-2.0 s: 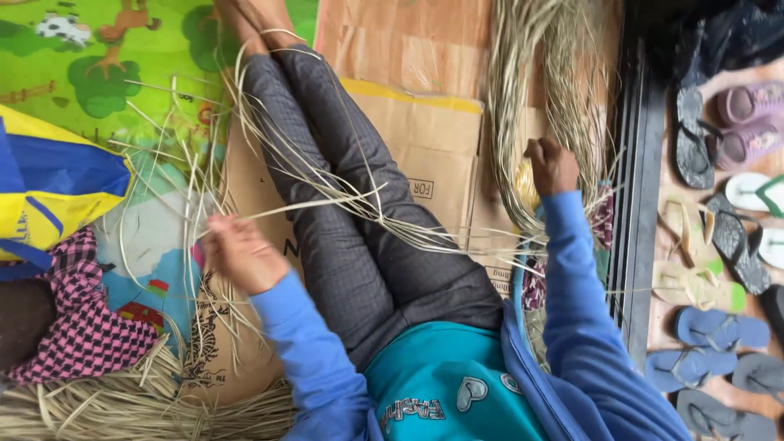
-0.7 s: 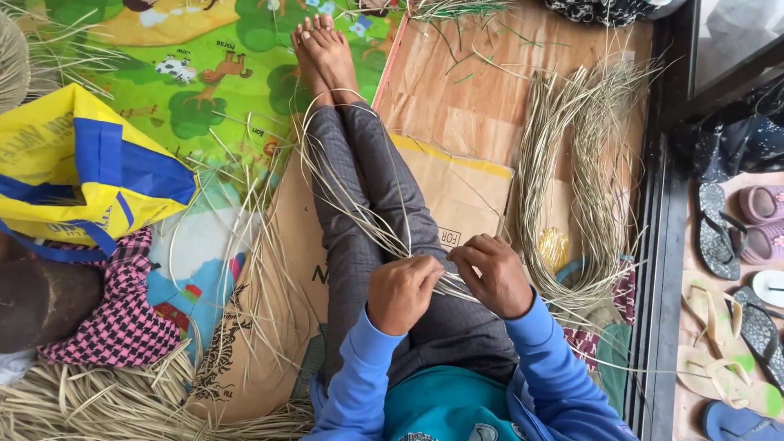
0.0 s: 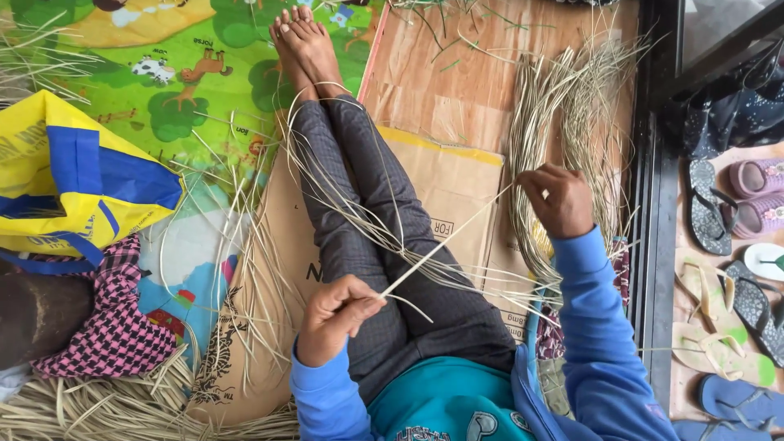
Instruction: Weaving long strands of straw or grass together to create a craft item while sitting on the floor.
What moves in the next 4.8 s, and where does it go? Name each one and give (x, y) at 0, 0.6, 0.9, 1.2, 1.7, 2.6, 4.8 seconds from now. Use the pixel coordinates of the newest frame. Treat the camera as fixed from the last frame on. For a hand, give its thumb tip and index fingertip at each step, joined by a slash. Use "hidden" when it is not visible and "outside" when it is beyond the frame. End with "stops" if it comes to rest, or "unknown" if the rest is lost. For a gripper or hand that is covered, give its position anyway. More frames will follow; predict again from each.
single straw strand: (447, 239) (353, 286) (366, 285) (474, 309) (438, 281) (375, 293) hidden
left hand: (372, 305)/(376, 307) (322, 263)/(327, 254) (322, 256)/(321, 239) (447, 302)/(454, 299) (401, 301)/(403, 298) (370, 311)/(365, 299) unknown
right hand: (522, 178)/(520, 181) (555, 359)/(547, 357) (533, 358)/(542, 354) (506, 346)/(500, 332) (525, 242)/(507, 252) (376, 301)/(371, 298) (565, 313)/(552, 309)

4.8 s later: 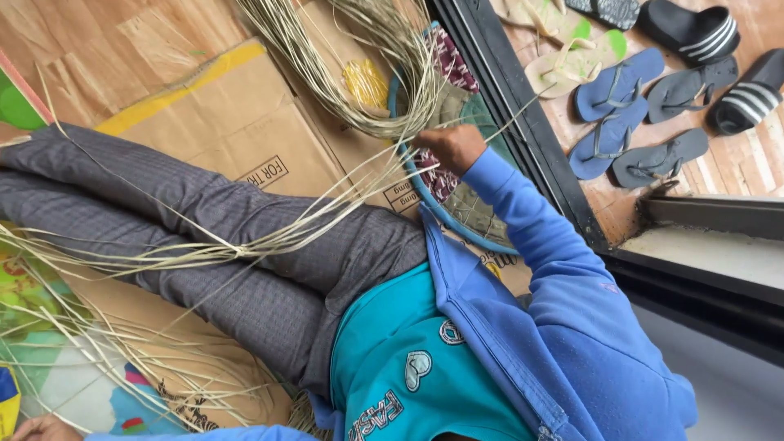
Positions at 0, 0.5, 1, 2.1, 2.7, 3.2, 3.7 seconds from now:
single straw strand: hidden hidden (83, 300) (299, 265) (314, 256) (278, 278) (205, 419)
right hand: (422, 141)/(409, 147) (468, 130)/(452, 125) (462, 219)/(458, 219) (313, 287)/(303, 278) (308, 255)/(311, 250) (267, 226)/(270, 222) (281, 199)/(260, 188)

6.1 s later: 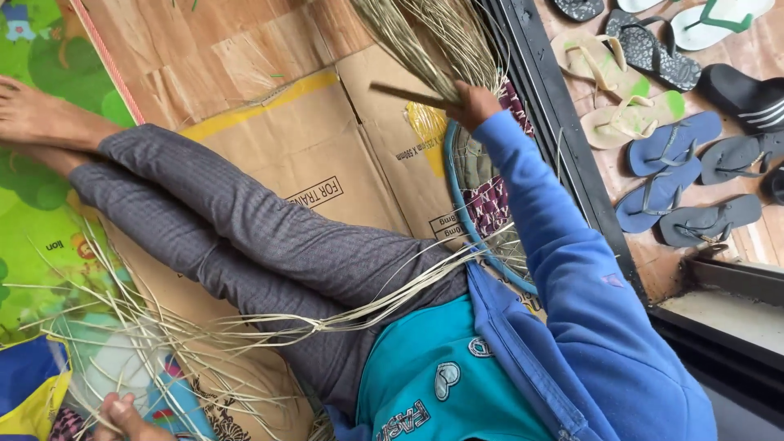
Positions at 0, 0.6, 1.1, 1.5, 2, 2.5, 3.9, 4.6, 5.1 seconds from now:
flat wooden scraper stick: (414, 96) (371, 139) (358, 135) (385, 83) outside (326, 171) (312, 119) (270, 199) (323, 83)
long U-shaped straw bundle: (435, 49) (414, 70) (307, 124) stops
single straw strand: hidden hidden (291, 217) (289, 219) (275, 165) (191, 191) (244, 290) (297, 229) (306, 206)
left hand: (114, 405)/(113, 399) (179, 373)/(186, 354) (291, 245)/(295, 241) (277, 260)/(283, 258) (144, 369)/(145, 361) (217, 260)/(237, 257) outside (296, 235)/(299, 243) (283, 303)/(294, 311)
right hand: (448, 108)/(451, 105) (426, 147)/(424, 92) (360, 142)/(360, 141) (306, 184)/(325, 198) outside (327, 188)/(335, 194) (291, 124)/(329, 125) (260, 210)/(291, 200) (300, 89)/(336, 89)

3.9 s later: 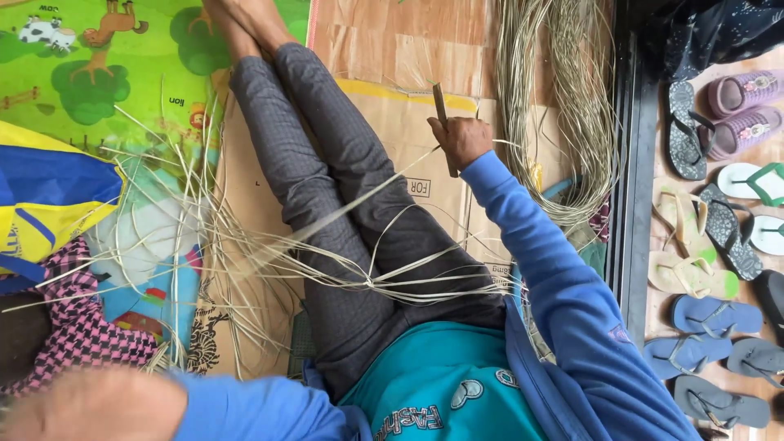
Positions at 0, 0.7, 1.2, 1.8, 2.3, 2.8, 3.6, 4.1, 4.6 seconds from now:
flat wooden scraper stick: (445, 129) (399, 160) (474, 107) (445, 142) (411, 182) (442, 135) (420, 155) (399, 145) (382, 158)
single straw strand: (331, 218) (405, 195) (419, 184) (352, 208) (409, 203) (409, 198) (377, 163) (373, 166) (324, 145)
left hand: (30, 406)/(31, 426) (404, 198)/(400, 207) (378, 239)/(379, 252) (296, 285)/(306, 284) (400, 202)/(400, 208) (388, 230)/(391, 246) (371, 188)/(375, 186) (373, 184)/(385, 193) (360, 176)/(355, 163)
right hand: (430, 122)/(453, 141) (389, 163)/(412, 172) (456, 101)/(479, 117) (526, 88)/(529, 112) (393, 177)/(417, 189) (428, 128)/(447, 141) (400, 172)/(392, 169) (377, 166)/(379, 168) (363, 178)/(365, 183)

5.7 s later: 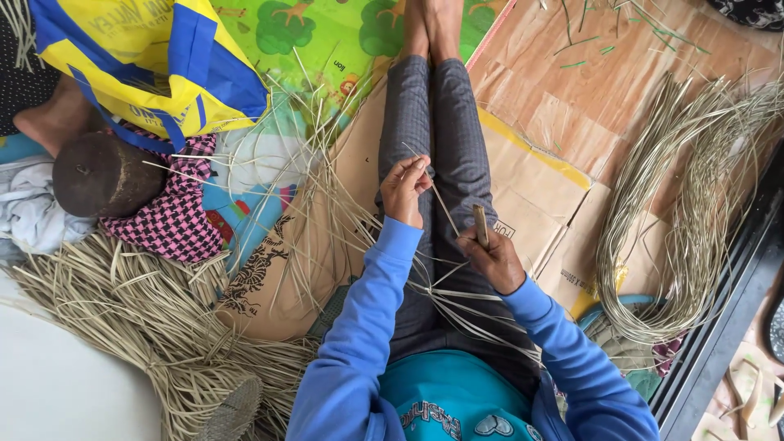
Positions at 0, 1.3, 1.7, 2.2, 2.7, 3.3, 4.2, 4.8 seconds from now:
flat wooden scraper stick: (481, 233) (530, 212) (533, 198) (571, 190) (535, 206) (600, 209) (700, 214) (553, 208)
single straw strand: (441, 202) (489, 212) (494, 213) (496, 223) (502, 231) (514, 242) (462, 173) (523, 214)
left hand: (422, 161)/(422, 158) (489, 218)/(487, 227) (492, 222)/(485, 238) (492, 231)/(485, 243) (506, 234)/(496, 242) (510, 247)/(510, 249) (432, 179)/(429, 180) (517, 214)/(514, 219)
right hand: (464, 243)/(463, 248) (499, 207)/(493, 207) (508, 193)/(503, 189) (560, 169)/(558, 168) (507, 200)/(517, 196) (524, 227)/(518, 238) (729, 192)/(689, 178) (541, 183)/(525, 212)

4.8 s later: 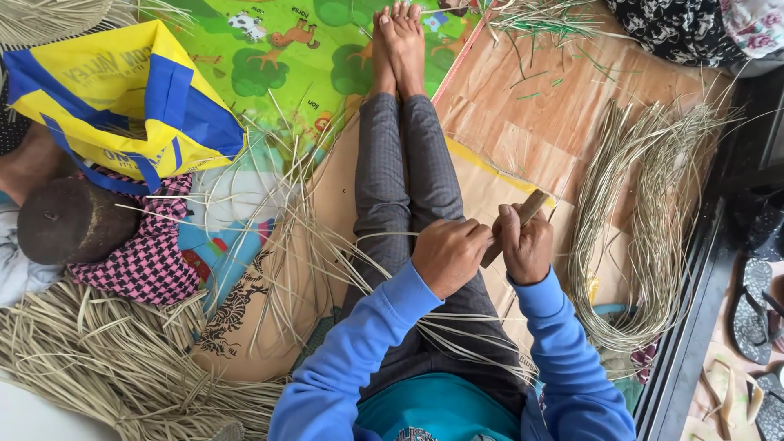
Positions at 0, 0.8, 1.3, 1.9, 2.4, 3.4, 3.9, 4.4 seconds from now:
flat wooden scraper stick: (513, 227) (552, 215) (554, 246) (520, 242) (520, 242) hidden hidden hidden
single straw strand: (490, 235) (395, 236) (212, 246) (431, 161) (483, 217) (447, 217) (427, 212) (423, 221)
left hand: (484, 235)/(482, 240) (261, 266)/(254, 263) (141, 321)/(49, 326) (481, 225)/(480, 222) (474, 239)/(476, 240) (375, 237)/(377, 199) (344, 219)/(328, 192) (301, 215)/(297, 199)
right hand: (503, 206)/(492, 233) (548, 190)/(553, 220) (553, 223)/(558, 237) (486, 231)/(465, 241) (479, 231)/(457, 221) (524, 215)/(514, 210) (544, 216)/(532, 211) (538, 220)/(526, 216)

